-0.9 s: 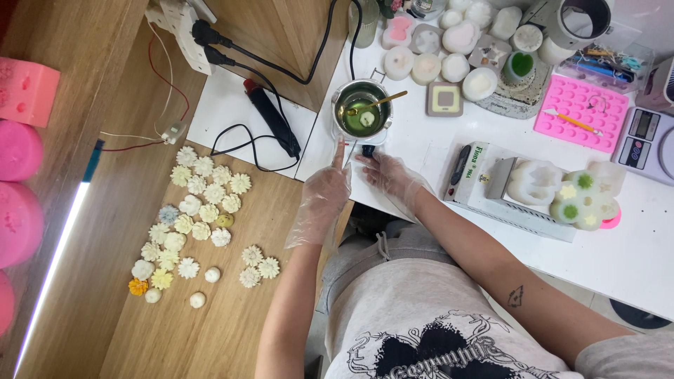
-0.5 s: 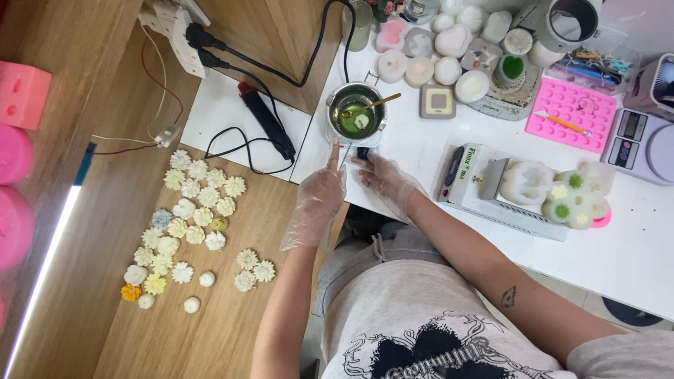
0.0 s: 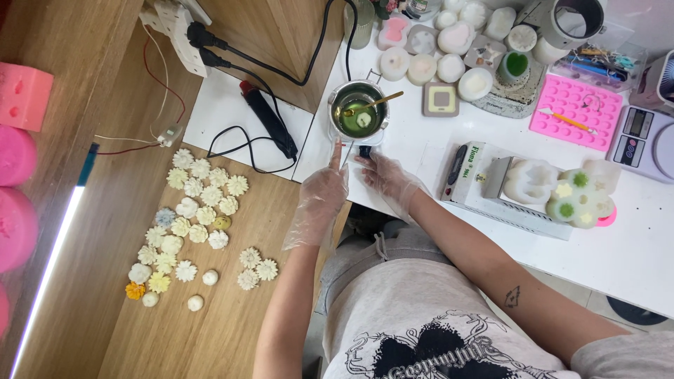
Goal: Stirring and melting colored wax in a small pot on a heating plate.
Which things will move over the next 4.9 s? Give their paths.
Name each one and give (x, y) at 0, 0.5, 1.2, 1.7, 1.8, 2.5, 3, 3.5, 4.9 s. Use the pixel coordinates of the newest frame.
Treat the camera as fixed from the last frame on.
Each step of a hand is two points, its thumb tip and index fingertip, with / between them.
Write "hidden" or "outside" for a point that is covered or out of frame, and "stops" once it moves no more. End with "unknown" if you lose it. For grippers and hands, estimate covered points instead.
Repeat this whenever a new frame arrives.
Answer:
gold metal spoon: (373, 103) (373, 103) (371, 100) (366, 98) (366, 99) (358, 101) (362, 100) (356, 101) (363, 103)
right hand: (374, 153)/(362, 156) (372, 152)/(361, 156) (390, 86)/(393, 82) (370, 77)/(373, 75) (373, 82)/(378, 78) (361, 98)/(363, 91) (361, 94)/(369, 90) (358, 93)/(365, 88) (372, 101)/(374, 96)

